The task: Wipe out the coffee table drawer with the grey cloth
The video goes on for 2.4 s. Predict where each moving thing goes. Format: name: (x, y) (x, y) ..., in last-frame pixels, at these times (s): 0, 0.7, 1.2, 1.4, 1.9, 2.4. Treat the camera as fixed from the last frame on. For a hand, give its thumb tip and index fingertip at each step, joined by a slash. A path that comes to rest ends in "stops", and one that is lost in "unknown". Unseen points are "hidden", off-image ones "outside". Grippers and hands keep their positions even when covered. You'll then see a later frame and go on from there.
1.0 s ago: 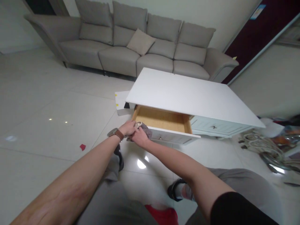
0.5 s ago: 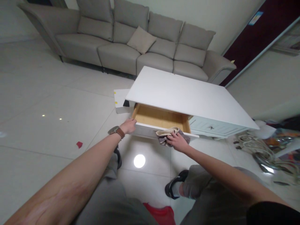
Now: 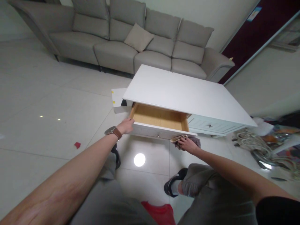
grey patterned cloth: (186, 141) (180, 141) (177, 142) (163, 141) (138, 134) (172, 133)
right hand: (180, 144)/(181, 147) (177, 147)/(176, 148) (173, 149)/(170, 149) (159, 147)/(157, 148) (128, 139)/(125, 138) (172, 140)/(167, 139)

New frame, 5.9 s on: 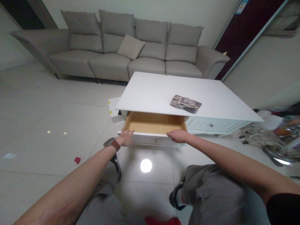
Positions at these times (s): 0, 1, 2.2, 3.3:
white-fronted wooden drawer: (156, 129) (156, 126) (153, 121) (156, 124)
right hand: (172, 140)/(170, 137) (157, 140)/(155, 136) (156, 126)/(156, 125) (163, 163)/(161, 158)

